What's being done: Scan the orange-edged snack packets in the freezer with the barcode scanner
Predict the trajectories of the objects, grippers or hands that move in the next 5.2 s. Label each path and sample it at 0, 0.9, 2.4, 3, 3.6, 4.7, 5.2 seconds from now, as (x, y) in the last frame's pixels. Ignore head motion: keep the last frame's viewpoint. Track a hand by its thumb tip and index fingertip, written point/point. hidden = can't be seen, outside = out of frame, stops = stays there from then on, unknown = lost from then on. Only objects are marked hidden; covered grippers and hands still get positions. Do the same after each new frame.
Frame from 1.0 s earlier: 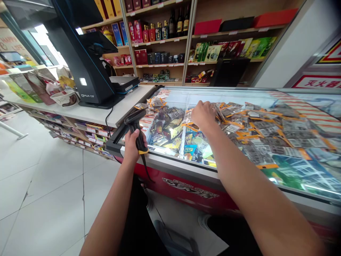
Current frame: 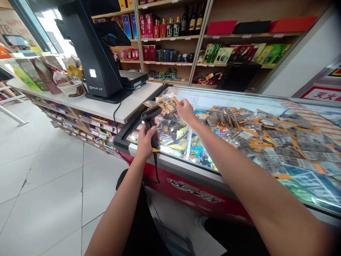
black and yellow barcode scanner: (151, 124) (167, 138) (154, 125) (158, 128) (147, 124) (158, 131) (160, 131)
orange-edged snack packet: (170, 105) (191, 117) hidden hidden hidden hidden hidden
orange-edged snack packet: hidden hidden (172, 120) (175, 118) (195, 116) hidden hidden
left hand: (155, 127)/(154, 130) (165, 143)/(168, 144) (158, 129)/(157, 132) (161, 131)/(159, 133) (153, 126)/(151, 130) (163, 134)/(162, 135) (163, 135)/(162, 135)
right hand: (176, 106)/(177, 106) (186, 107)/(186, 107) (168, 125)/(170, 113) (172, 126)/(173, 108) (181, 118)/(189, 106) (176, 109)/(176, 108) (176, 111)/(174, 111)

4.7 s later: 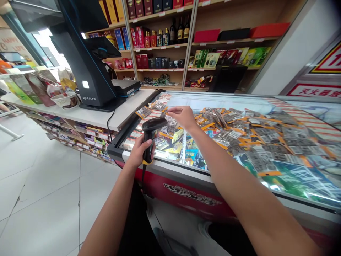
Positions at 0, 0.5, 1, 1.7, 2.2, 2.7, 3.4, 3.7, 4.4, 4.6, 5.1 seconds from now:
black and yellow barcode scanner: (150, 136) (151, 136) (135, 133) (132, 131) (136, 132) (147, 134) (142, 133) (144, 131) (146, 131) (148, 133) (150, 135)
orange-edged snack packet: (143, 112) (143, 112) (143, 112) (141, 124) (153, 132) (169, 120) (182, 123) hidden hidden hidden hidden
orange-edged snack packet: hidden hidden hidden hidden hidden hidden hidden (163, 107) (164, 110) (169, 118) (171, 121)
left hand: (154, 139)/(154, 140) (154, 140)/(154, 140) (138, 130)/(139, 133) (139, 131)/(140, 133) (142, 132)/(142, 134) (151, 138)/(151, 140) (147, 135)/(147, 138) (149, 135)/(149, 139) (150, 136)/(151, 138) (152, 138)/(153, 139) (153, 138)/(155, 138)
right hand: (168, 113)/(167, 113) (167, 116)/(166, 115) (167, 108)/(164, 107) (143, 131)/(142, 127) (152, 137)/(154, 128) (162, 123)/(168, 121) (181, 118)/(186, 111) (165, 112)/(168, 104) (168, 112)/(164, 102) (172, 114)/(166, 109) (170, 119)/(167, 114)

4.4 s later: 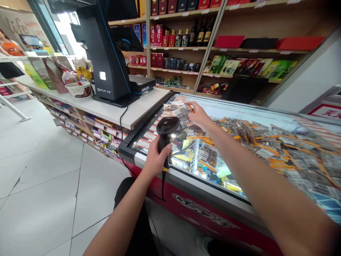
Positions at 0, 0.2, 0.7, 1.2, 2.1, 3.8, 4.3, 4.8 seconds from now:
black and yellow barcode scanner: (166, 136) (169, 138) (171, 141) (166, 137) hidden (165, 134) (161, 133) (179, 137)
orange-edged snack packet: (182, 114) (188, 124) (190, 127) (192, 134) hidden hidden hidden hidden
orange-edged snack packet: hidden (173, 108) (173, 108) (173, 108) (168, 112) (182, 131) (182, 140) hidden
right hand: (186, 116)/(183, 105) (193, 119)/(185, 113) (190, 125)/(186, 118) (190, 128)/(186, 128) (164, 118)/(166, 115) (182, 138)/(181, 124) (174, 142)/(174, 134) (218, 150)/(214, 145)

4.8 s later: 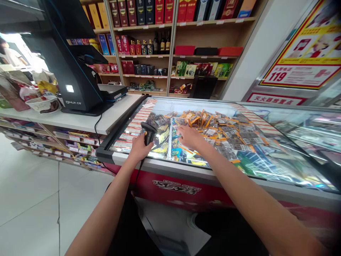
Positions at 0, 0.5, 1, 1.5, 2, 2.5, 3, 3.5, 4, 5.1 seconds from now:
black and yellow barcode scanner: (149, 133) (155, 135) (155, 135) (157, 133) (199, 115) (200, 113) (187, 126) (196, 119) (197, 120) (192, 123)
orange-edged snack packet: hidden hidden hidden hidden (176, 120) (168, 108) (160, 113) (146, 112) (148, 120) (148, 120)
orange-edged snack packet: hidden hidden hidden hidden hidden hidden hidden hidden (173, 120) (159, 118)
left hand: (152, 142)/(148, 136) (152, 135)/(137, 114) (141, 135)/(116, 110) (137, 140)/(139, 137) (177, 137)/(177, 125) (162, 119)/(164, 117) (156, 118)/(156, 115) (143, 117)/(143, 109) (170, 131)/(174, 128) (156, 119)/(157, 111)
right hand: (180, 137)/(178, 134) (188, 127)/(186, 124) (190, 119)/(194, 107) (152, 138)/(159, 138) (194, 113)/(190, 116) (198, 116)/(196, 115) (181, 123)/(181, 130) (191, 115)/(189, 119) (193, 116)/(192, 118) (187, 123)/(187, 129)

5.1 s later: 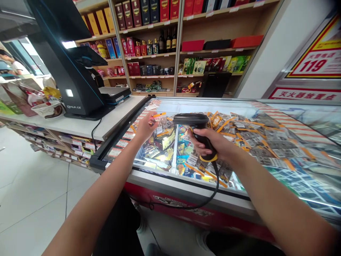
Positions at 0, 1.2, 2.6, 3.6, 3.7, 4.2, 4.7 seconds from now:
black and yellow barcode scanner: (198, 132) (207, 128) (222, 119) (205, 128) (206, 129) (217, 121) (217, 121)
orange-edged snack packet: hidden (176, 120) (174, 124) (168, 110) (168, 110) (152, 119) (153, 123)
left hand: (157, 123)/(157, 114) (170, 125)/(173, 120) (178, 128)/(177, 118) (163, 114)/(163, 112) (163, 114)/(163, 112) (147, 116)/(148, 111) (193, 132)/(195, 132)
right hand: (192, 131)/(192, 138) (200, 122)/(202, 126) (213, 112)/(215, 116) (197, 125)/(200, 130) (197, 125)/(201, 130) (210, 115)/(209, 119) (209, 114)/(210, 118)

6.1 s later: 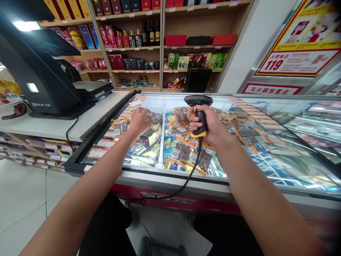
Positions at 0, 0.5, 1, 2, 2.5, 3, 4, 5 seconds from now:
black and yellow barcode scanner: (199, 112) (199, 113) (194, 118) (188, 122) (192, 117) (197, 115) (192, 125) (191, 122)
orange-edged snack packet: hidden (177, 128) (154, 115) (157, 116) (141, 115) (145, 117) hidden hidden
orange-edged snack packet: hidden hidden hidden hidden hidden (176, 130) (163, 131) (144, 115)
left hand: (150, 119)/(152, 115) (169, 131)/(176, 129) (148, 115)/(156, 111) (152, 114)/(155, 120) (139, 110)/(144, 112) (166, 129)/(174, 127) (160, 138)/(166, 127) (146, 126)/(147, 116)
right hand: (192, 105)/(195, 110) (192, 107)/(194, 111) (186, 114)/(189, 119) (182, 119)/(182, 124) (186, 113)/(185, 118) (191, 109)/(191, 112) (184, 123)/(188, 127) (183, 119)/(187, 124)

